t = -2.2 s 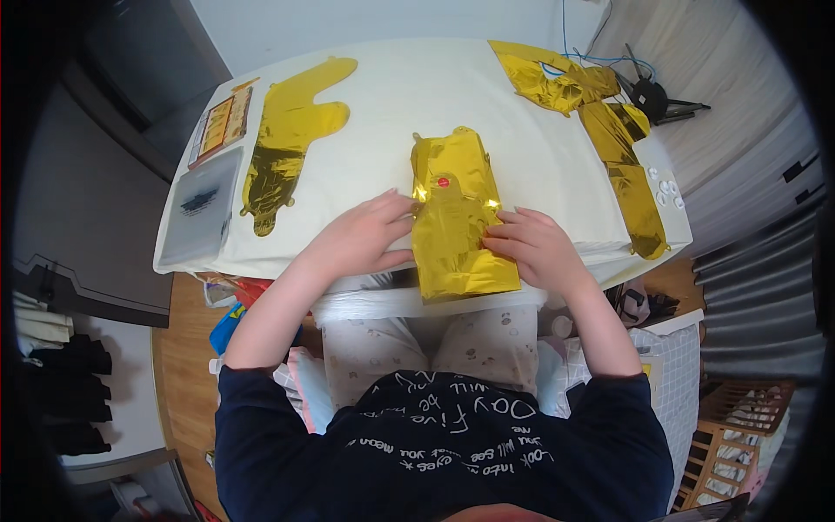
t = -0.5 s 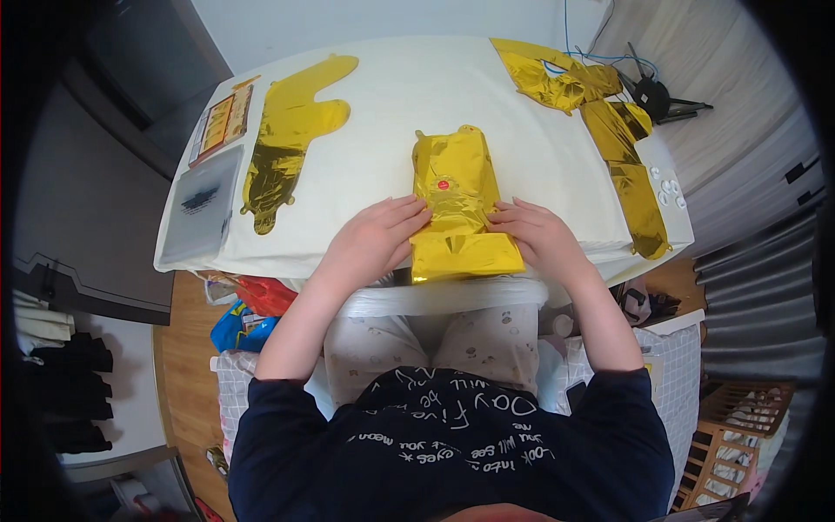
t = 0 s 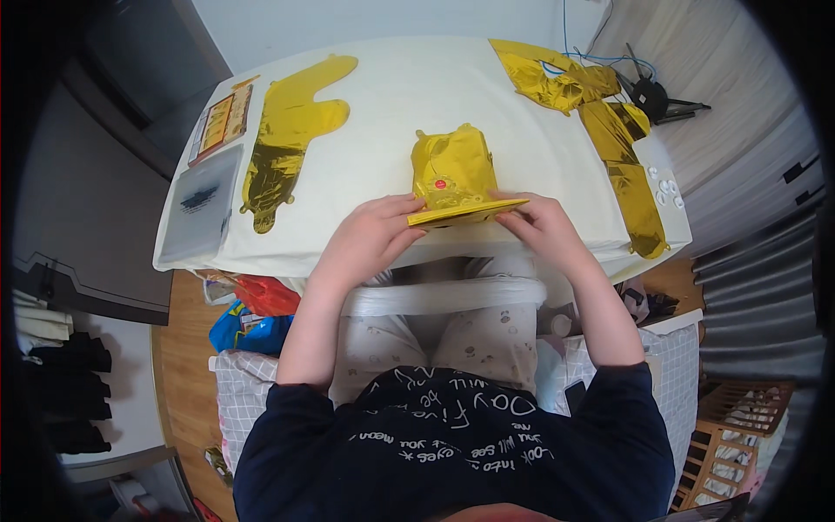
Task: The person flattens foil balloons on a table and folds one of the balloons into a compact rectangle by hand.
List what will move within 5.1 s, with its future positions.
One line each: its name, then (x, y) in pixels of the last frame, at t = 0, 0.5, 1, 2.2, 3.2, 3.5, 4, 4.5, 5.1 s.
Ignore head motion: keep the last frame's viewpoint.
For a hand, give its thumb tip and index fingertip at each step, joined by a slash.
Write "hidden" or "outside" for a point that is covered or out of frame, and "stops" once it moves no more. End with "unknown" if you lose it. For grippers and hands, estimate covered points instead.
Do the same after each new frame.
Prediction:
left hand: (411, 229)/(423, 210) (416, 222)/(405, 217) (420, 208)/(407, 215) (401, 253)/(415, 221) (415, 189)/(399, 169) (427, 169)/(422, 147) (462, 204)/(484, 165) (462, 219)/(488, 172) (458, 224)/(489, 171)
right hand: (502, 222)/(493, 208) (499, 196)/(506, 203) (495, 193)/(499, 195) (493, 187)/(503, 163) (489, 185)/(499, 164) (487, 187)/(502, 165) (493, 191)/(506, 167) (498, 240)/(496, 210) (516, 233)/(512, 208)

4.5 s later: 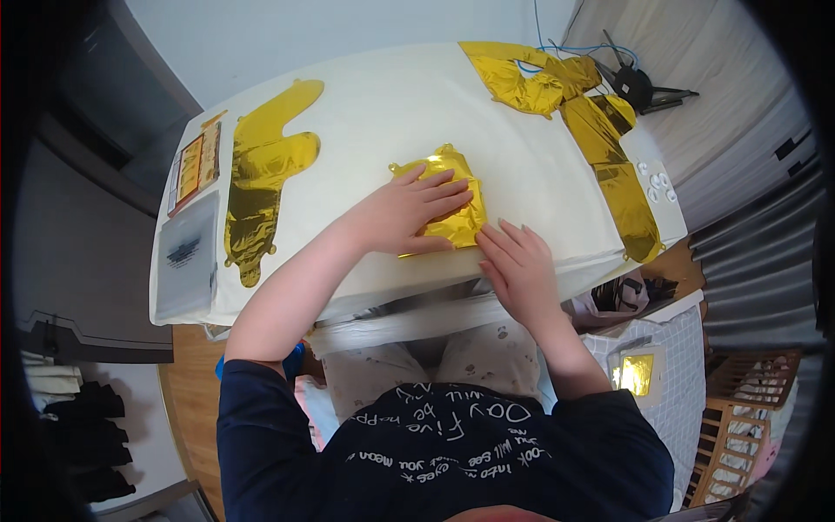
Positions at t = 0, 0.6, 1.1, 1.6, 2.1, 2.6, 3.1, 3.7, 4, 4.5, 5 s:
left hand: (448, 247)/(470, 194) (445, 252)/(471, 193) (447, 252)/(469, 194) (447, 255)/(469, 191) (440, 243)/(439, 173) (418, 263)/(431, 188) (410, 267)/(425, 187) (447, 298)/(424, 243) (444, 296)/(430, 245) (454, 283)/(428, 227) (455, 288)/(446, 223)
right hand: (487, 265)/(483, 235) (504, 257)/(498, 231) (490, 260)/(478, 233) (473, 236)/(466, 211) (446, 217)/(453, 176) (432, 241)/(450, 179) (430, 244)/(450, 178) (435, 242)/(452, 178) (446, 222)/(454, 180) (483, 231)/(473, 199) (473, 287)/(462, 251)

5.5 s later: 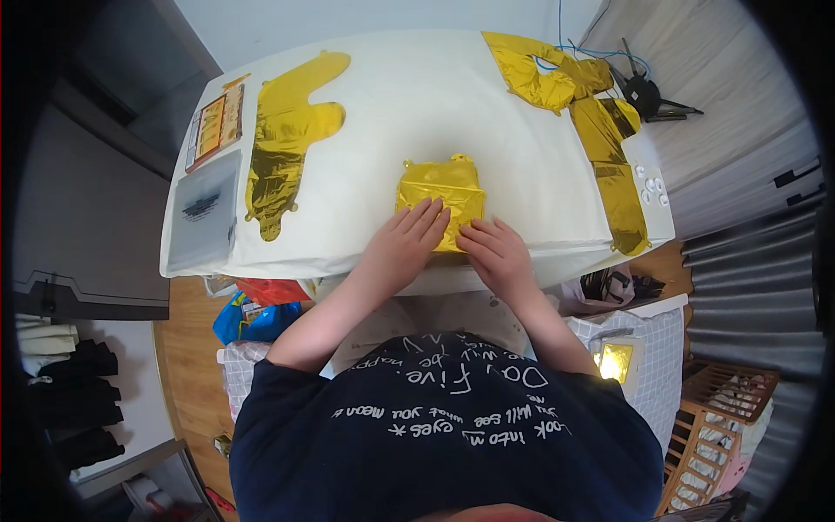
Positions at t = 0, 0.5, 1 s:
folded gold foil balloon: (441, 205) (448, 230) (449, 205)
left hand: (424, 246)/(443, 211) (419, 261)/(439, 243) (421, 172)/(424, 126)
right hand: (469, 254)/(461, 238) (478, 267)/(472, 252) (471, 168)/(465, 170)

